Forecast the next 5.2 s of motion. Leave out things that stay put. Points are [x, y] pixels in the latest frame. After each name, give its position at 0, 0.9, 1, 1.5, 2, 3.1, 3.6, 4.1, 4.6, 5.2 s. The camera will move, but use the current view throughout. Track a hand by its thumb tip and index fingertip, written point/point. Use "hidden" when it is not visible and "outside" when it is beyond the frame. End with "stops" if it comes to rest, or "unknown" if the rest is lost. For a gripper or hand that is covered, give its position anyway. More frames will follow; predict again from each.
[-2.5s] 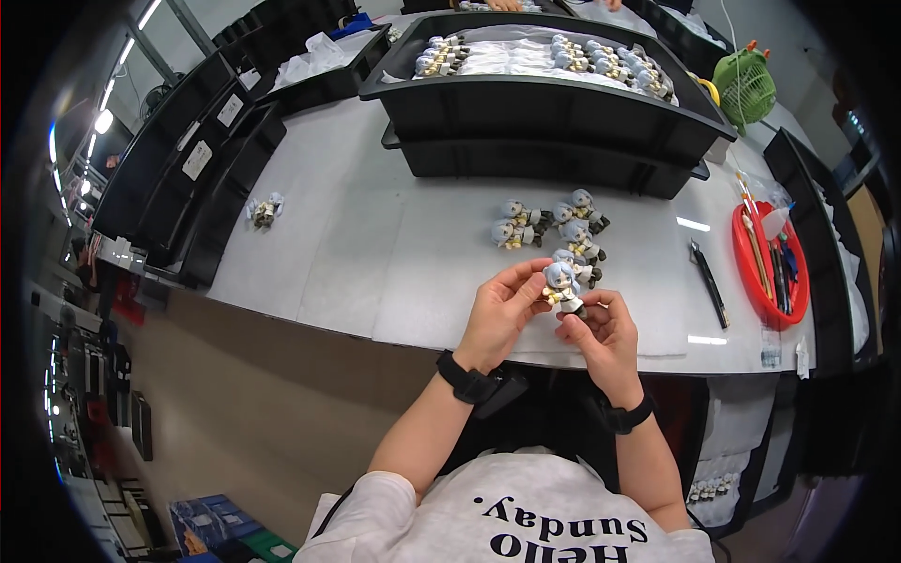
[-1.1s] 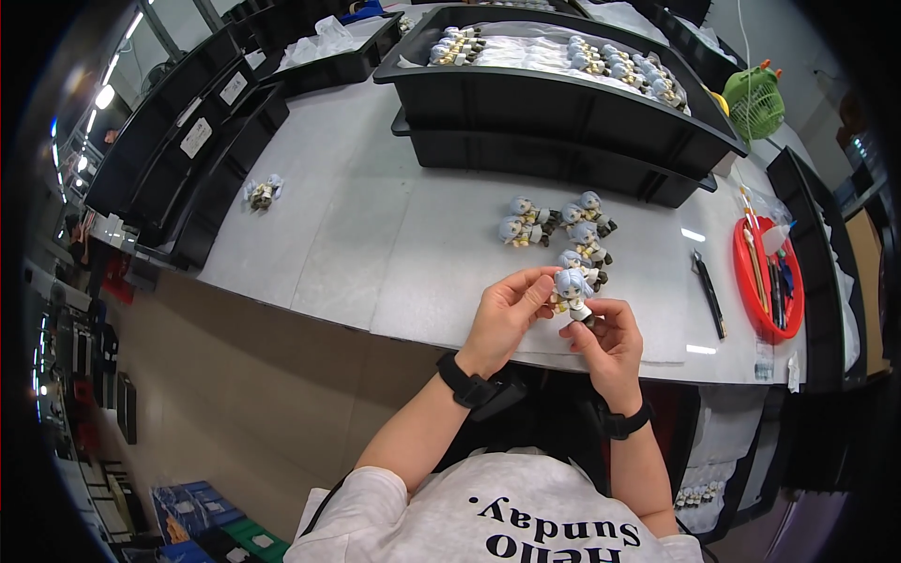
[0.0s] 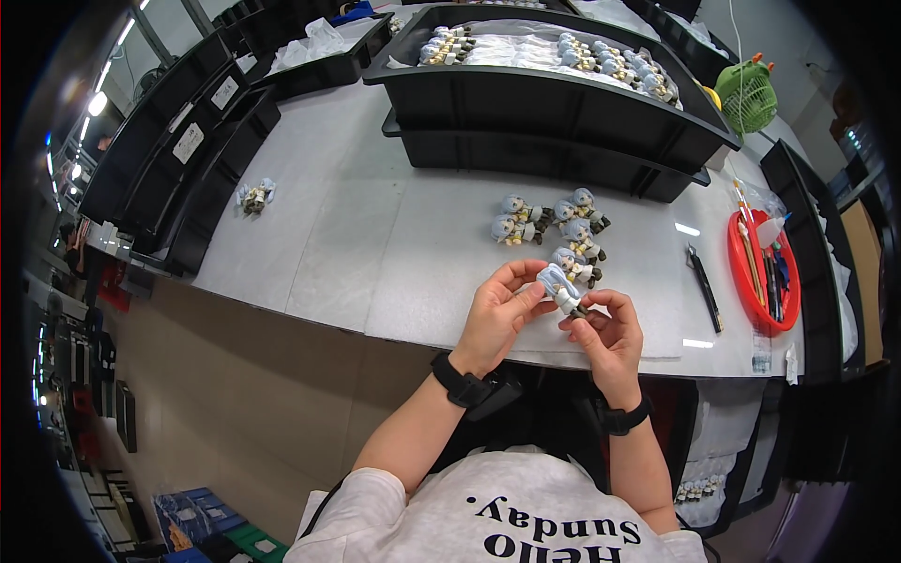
small blue-haired figurine: [562, 291] [562, 296] [562, 297] [558, 307] [618, 343] hidden hidden hidden hidden hidden
small blue-haired figurine: [515, 229] [515, 229] [515, 229] [515, 229] [515, 229] [515, 229] [521, 231] [530, 290] [543, 296] [550, 296]
left hand: [539, 283]/[547, 266] [547, 291]/[555, 265] [548, 293]/[555, 266] [547, 311]/[561, 279] [517, 311]/[536, 277] [516, 300]/[525, 282] [516, 240]/[513, 217] [532, 273]/[532, 257] [522, 279]/[530, 267] [526, 289]/[532, 269]
right hand: [576, 326]/[591, 297] [566, 332]/[586, 302] [568, 331]/[587, 302] [577, 320]/[583, 299] [592, 355]/[596, 336] [670, 475]/[674, 475] [720, 434]/[724, 429] [635, 362]/[639, 346] [562, 317]/[559, 289] [562, 325]/[573, 286]

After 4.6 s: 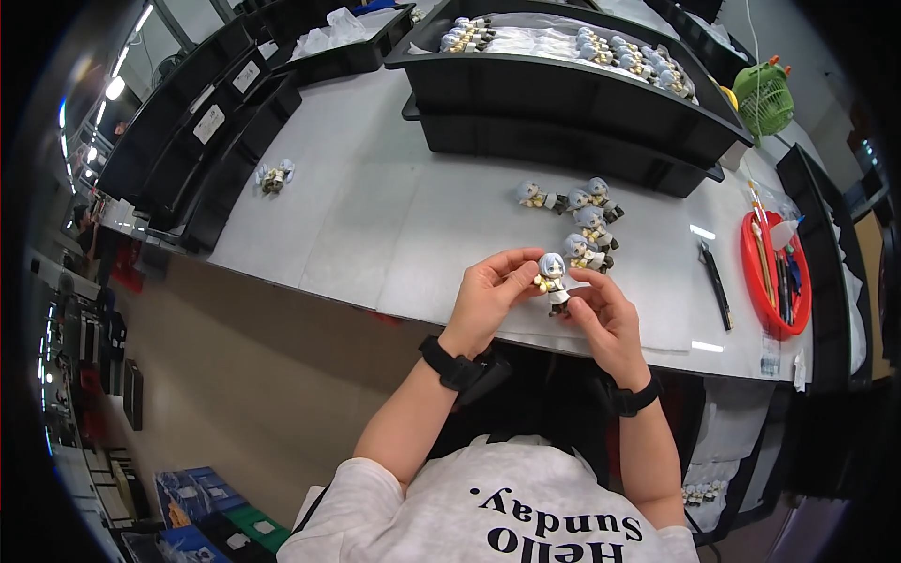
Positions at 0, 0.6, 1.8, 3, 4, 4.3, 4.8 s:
small blue-haired figurine: [555, 281] [562, 282] [557, 288] [679, 346] hidden hidden hidden
small blue-haired figurine: [541, 198] [541, 198] [541, 198] [541, 198] [541, 198] [550, 201] [539, 239]
left hand: [534, 264]/[543, 253] [538, 273]/[544, 255] [532, 274]/[550, 258] [500, 287]/[512, 257] [544, 301]/[560, 283] [554, 222]/[569, 201] [534, 254]/[547, 225]
right hand: [573, 303]/[571, 276] [572, 311]/[584, 273] [569, 315]/[584, 273] [679, 369]/[695, 352] [696, 483]/[706, 473] [731, 428]/[737, 418] [636, 364]/[640, 352]

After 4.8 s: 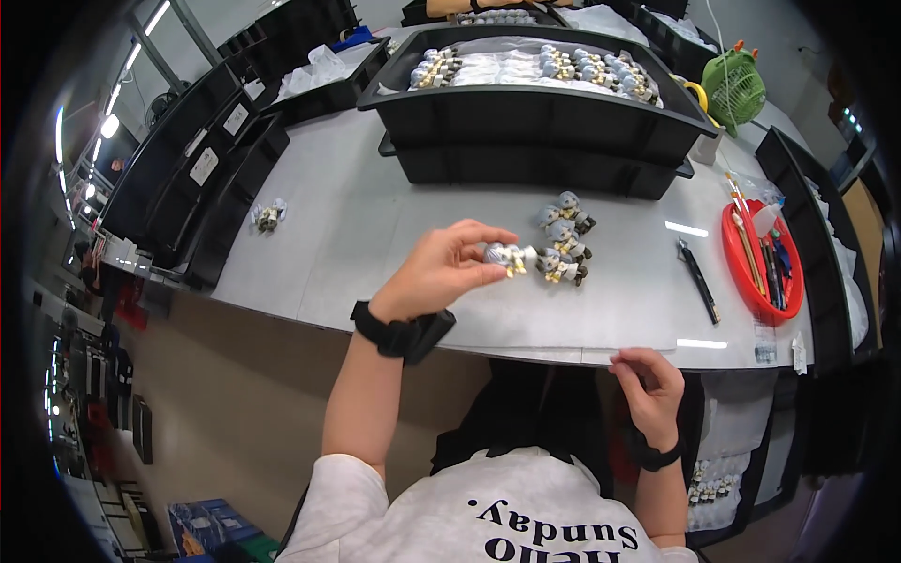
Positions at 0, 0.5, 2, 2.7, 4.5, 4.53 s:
small blue-haired figurine: [511, 258] [526, 287] [536, 297] stops
left hand: [503, 273]/[515, 244] [501, 273]/[510, 265] [505, 285]/[511, 272] [518, 292]/[518, 278] [520, 310]/[518, 285] [521, 314]/[519, 287]
right hand: [619, 368]/[621, 355] [536, 312]/[531, 292] [537, 326]/[546, 288] stops

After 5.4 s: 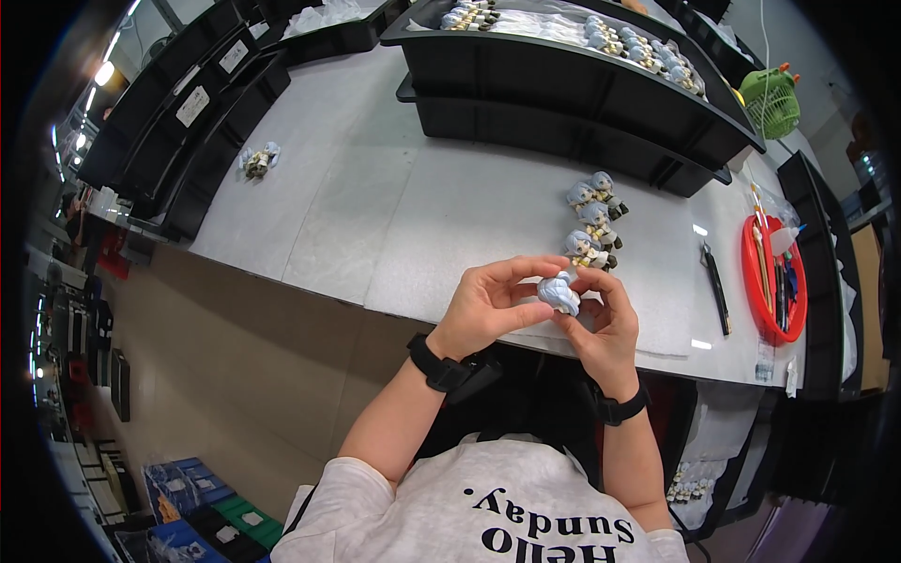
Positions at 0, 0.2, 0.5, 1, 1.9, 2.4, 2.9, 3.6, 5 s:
small blue-haired figurine: [559, 293] [559, 288] [560, 288] [560, 286] [559, 284] [552, 282] [555, 290] [675, 327] hidden
left hand: [546, 310]/[558, 268] [541, 294]/[552, 260] [538, 285]/[552, 255] [536, 279]/[550, 249] [542, 275]/[549, 248] [539, 292]/[541, 239] [537, 290]/[547, 249] [489, 261]/[496, 236] [576, 250]/[572, 218]
right hand: [556, 313]/[579, 272] [553, 318]/[581, 276] [552, 323]/[580, 281] [556, 331]/[585, 279] [559, 326]/[583, 279] [568, 306]/[573, 280] [571, 305]/[586, 272] [669, 352]/[696, 331] [726, 414]/[734, 405]

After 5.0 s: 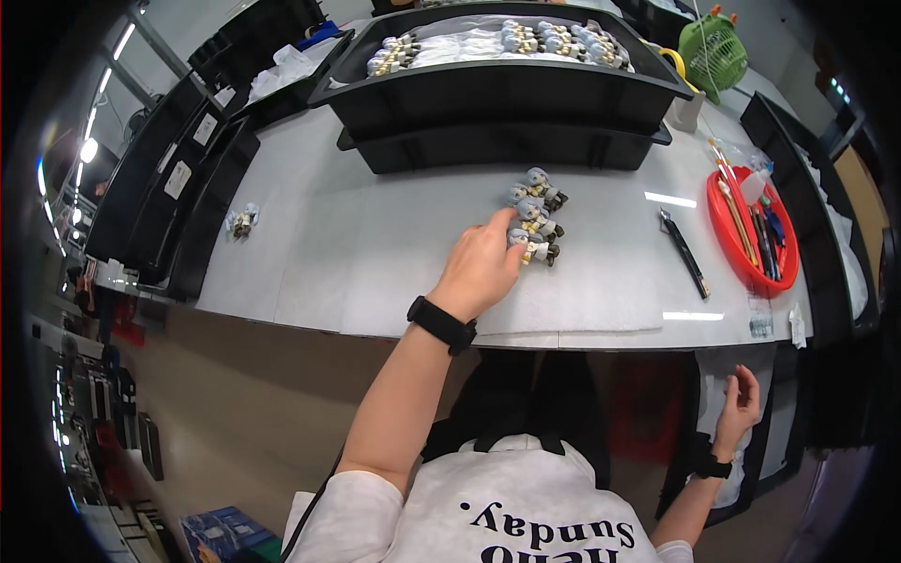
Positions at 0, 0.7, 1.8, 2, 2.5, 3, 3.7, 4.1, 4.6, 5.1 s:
small blue-haired figurine: [532, 246] [483, 271] [489, 269] [490, 273] [487, 275] [485, 269] [480, 270] [477, 275] [468, 287] [680, 314]
left hand: [521, 248]/[514, 219] [469, 265]/[472, 240] [482, 288]/[482, 243] [483, 295]/[484, 249] [479, 290]/[484, 249] [481, 274]/[487, 243] [476, 273]/[481, 243] [489, 285]/[485, 243] [484, 300]/[490, 266] [456, 288]/[459, 253]
right hand: [733, 382]/[740, 370] [509, 301]/[508, 268] [517, 298]/[516, 274] [517, 298]/[516, 276] [518, 298]/[524, 281] [517, 301]/[539, 276] [512, 307]/[532, 273] [516, 305]/[536, 276] [518, 297]/[520, 281] [642, 329]/[656, 309]

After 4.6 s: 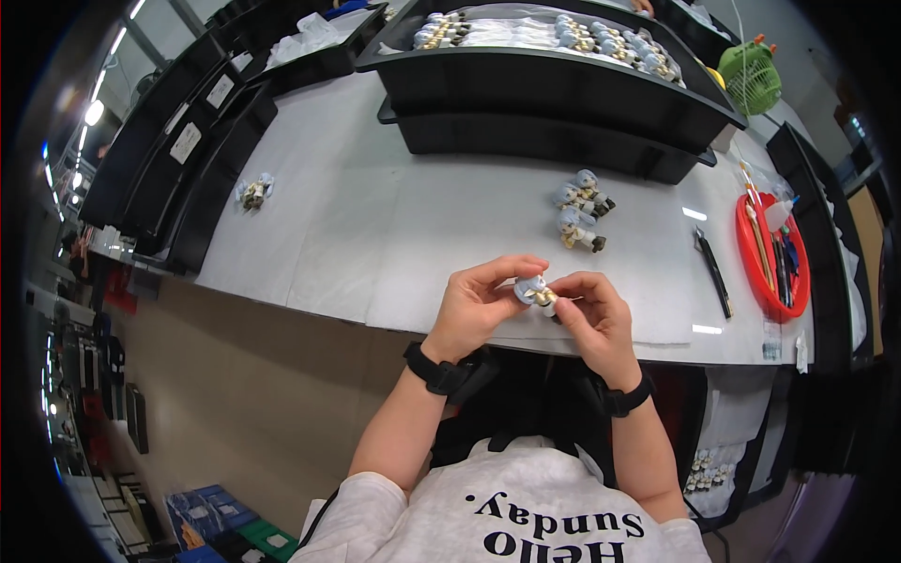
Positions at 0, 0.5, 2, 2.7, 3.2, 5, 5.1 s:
small blue-haired figurine: [538, 293] [738, 342] hidden [759, 467] hidden hidden hidden
small blue-haired figurine: [580, 231] [580, 231] [580, 239] [536, 273] [558, 273] stops
left hand: [528, 302]/[540, 268] [498, 286]/[503, 249] [546, 234]/[576, 219] [506, 261]/[511, 242] [528, 262]/[542, 247] [542, 284]/[542, 255] [541, 283]/[543, 254]
right hand: [565, 302]/[567, 285] [675, 344]/[691, 326] [744, 391]/[757, 381] [545, 302]/[541, 276] [574, 297]/[572, 275] [562, 316]/[580, 277] [563, 316]/[580, 276]

